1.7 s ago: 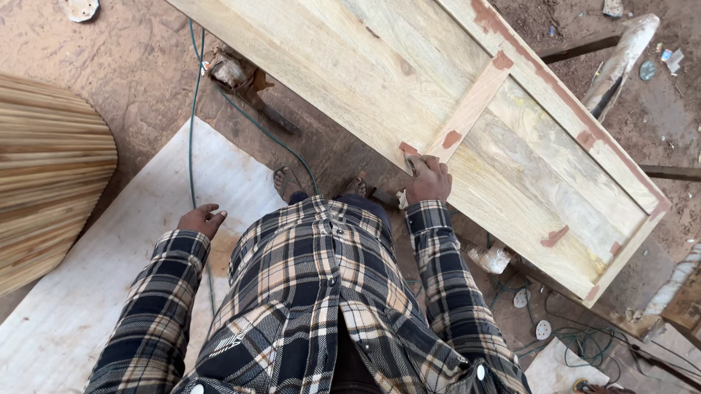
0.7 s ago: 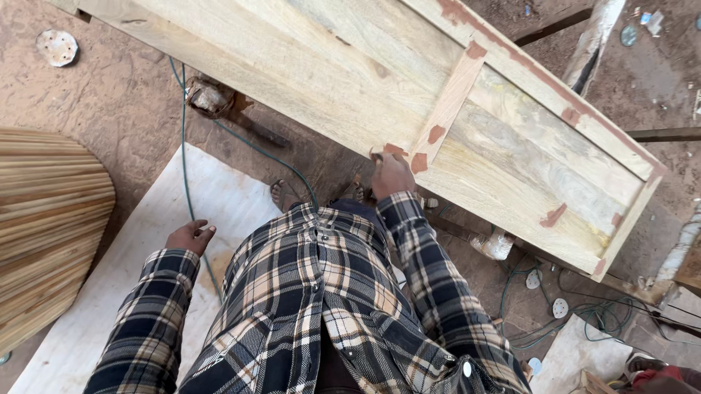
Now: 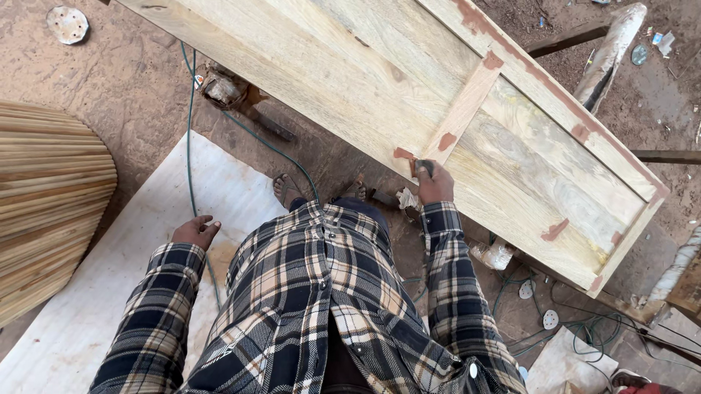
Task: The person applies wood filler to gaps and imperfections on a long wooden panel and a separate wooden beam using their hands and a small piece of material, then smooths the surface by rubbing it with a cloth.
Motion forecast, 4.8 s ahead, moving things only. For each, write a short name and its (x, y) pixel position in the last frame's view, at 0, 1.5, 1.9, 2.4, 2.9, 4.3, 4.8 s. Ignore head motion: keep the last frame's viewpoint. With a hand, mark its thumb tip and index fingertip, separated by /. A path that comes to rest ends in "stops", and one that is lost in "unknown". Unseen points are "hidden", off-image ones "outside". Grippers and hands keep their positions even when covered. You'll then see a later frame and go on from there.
small metal putty scraper: (422, 167) (416, 155) (400, 151) (443, 166) (430, 151) (438, 145) (438, 138)
left hand: (219, 224)/(209, 218) (216, 214)/(206, 208) (216, 219)/(206, 212) (222, 220)/(213, 214) (221, 221)/(212, 215) (218, 215)/(207, 209) (226, 161)/(215, 151)
right hand: (423, 167)/(423, 163) (416, 158)/(417, 160) (401, 148)/(400, 154) (447, 166)/(441, 164) (436, 149)/(432, 147) (441, 141)/(432, 139) (443, 140)/(439, 130)

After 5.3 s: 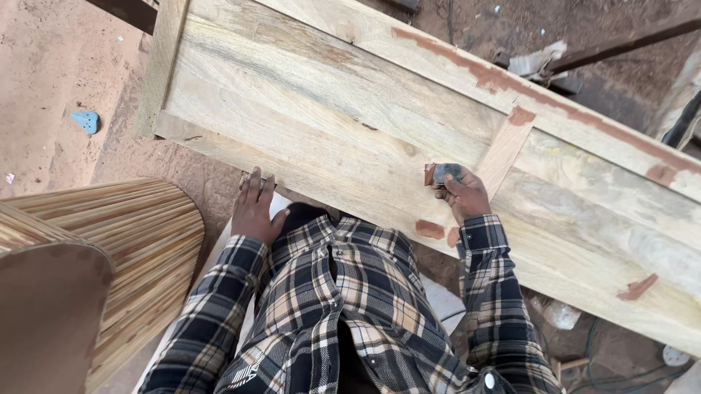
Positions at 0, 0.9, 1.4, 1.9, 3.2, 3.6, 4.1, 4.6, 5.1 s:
small metal putty scraper: (441, 174) (394, 139) (397, 140) (429, 150) (406, 134) (383, 144) (392, 137) (394, 135) (414, 154)
left hand: (284, 212)/(270, 176) (262, 185)/(275, 145) stops
right hand: (447, 175)/(439, 170) (401, 157)/(392, 144) (397, 139)/(392, 134) (429, 159)/(429, 155) (410, 133)/(408, 128) (384, 148)/(380, 144) (391, 145)/(397, 140) (400, 136)/(390, 131) (417, 156)/(412, 158)

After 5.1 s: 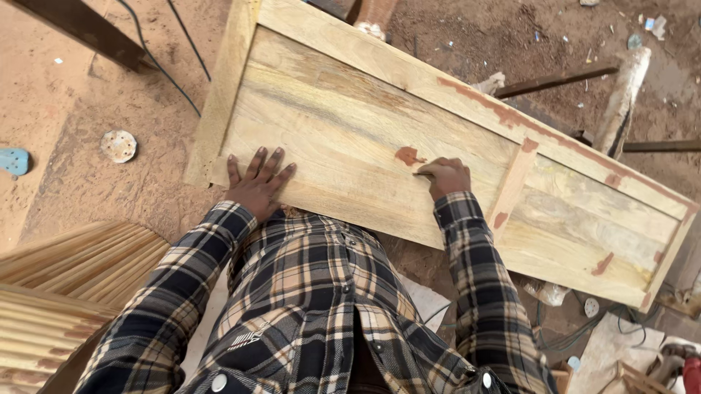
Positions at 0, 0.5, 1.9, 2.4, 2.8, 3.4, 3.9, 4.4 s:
small metal putty scraper: (424, 172) (400, 184) (438, 114) (436, 78) (428, 76) (407, 70) (389, 65) (373, 56)
left hand: (285, 204)/(292, 168) (280, 191)/(282, 158) (259, 125)/(213, 96) (262, 117)/(217, 85) (264, 117)/(218, 86) (262, 118)/(218, 87) stops
right hand: (428, 175)/(422, 175) (401, 184)/(398, 181) (439, 115)/(434, 109) (444, 90)/(439, 72) (437, 93)/(431, 71) (415, 79)/(407, 64) (397, 85)/(389, 61) (382, 69)/(376, 50)

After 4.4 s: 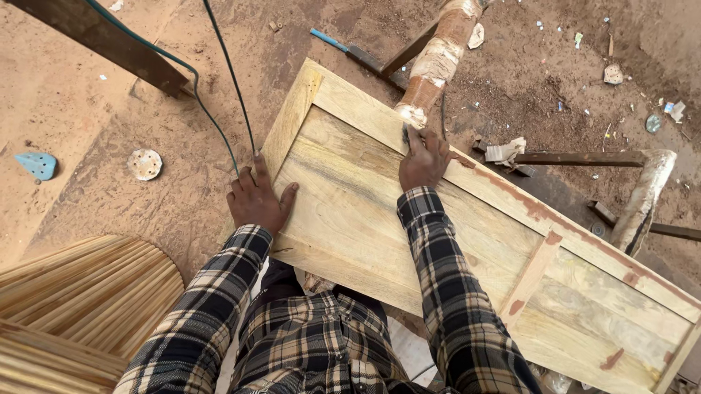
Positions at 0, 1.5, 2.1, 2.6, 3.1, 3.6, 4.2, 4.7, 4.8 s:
small metal putty scraper: (407, 134) (366, 117) (346, 99) (329, 98) (320, 91) (324, 80) (379, 75) (315, 68) (313, 74)
left hand: (293, 186)/(256, 155) (299, 190)/(265, 158) (300, 193)/(266, 161) (299, 191)/(264, 159) (301, 190)/(266, 157) (300, 193)/(269, 160) (299, 190)/(264, 160) stops
right hand: (414, 146)/(411, 129) (368, 133)/(368, 111) (350, 105)/(350, 93) (336, 103)/(331, 88) (331, 107)/(322, 82) (326, 85)/(327, 78) (381, 73)/(377, 71) (316, 76)/(311, 71) (314, 80)/(309, 71)

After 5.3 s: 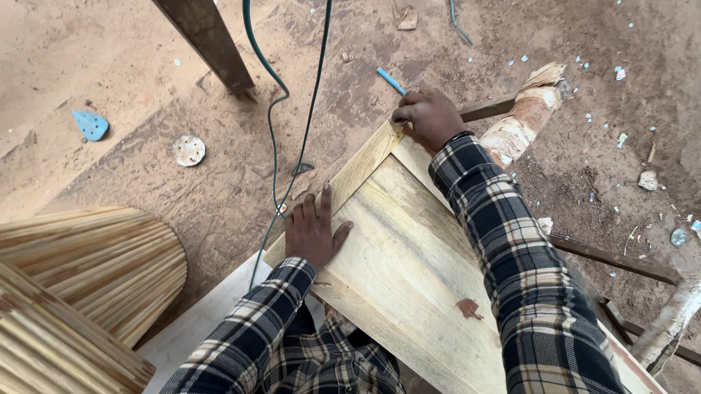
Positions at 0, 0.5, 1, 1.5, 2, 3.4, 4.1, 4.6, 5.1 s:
small metal putty scraper: (396, 120) (424, 134) (474, 175) (501, 208) (529, 231) (437, 127) (424, 121) (420, 141) (440, 126)
left hand: (349, 223)/(325, 186) (352, 218)/(327, 181) (360, 214)/(336, 177) (363, 215)/(339, 177) (364, 214)/(341, 177) (376, 219)/(351, 183) (377, 221)/(354, 186) stops
right hand: (401, 129)/(395, 118) (423, 138)/(417, 131) (471, 179)/(468, 172) (500, 211)/(496, 207) (539, 232)/(525, 229) (435, 128)/(432, 128) (431, 119)/(423, 115) (427, 136)/(422, 134) (445, 125)/(440, 123)

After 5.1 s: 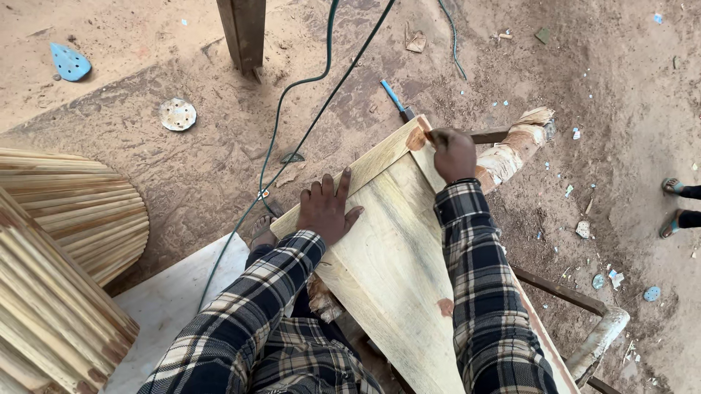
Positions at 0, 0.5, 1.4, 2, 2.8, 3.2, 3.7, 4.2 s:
small metal putty scraper: (432, 136) (420, 147) (415, 145) (426, 225) (366, 215) (309, 172) (300, 175) (306, 171)
left hand: (359, 209)/(346, 170) (360, 208)/(346, 169) (359, 207)/(345, 167) (361, 201)/(347, 160) (276, 192)/(277, 179) (238, 243)/(231, 236) (223, 239)/(214, 233) (216, 246)/(207, 240)
right hand: (437, 135)/(432, 133) (424, 149)/(422, 146) (425, 146)/(413, 143) (425, 226)/(416, 221) (365, 215)/(357, 214) (310, 171)/(304, 170) (307, 175)/(301, 180) (312, 163)/(310, 172)

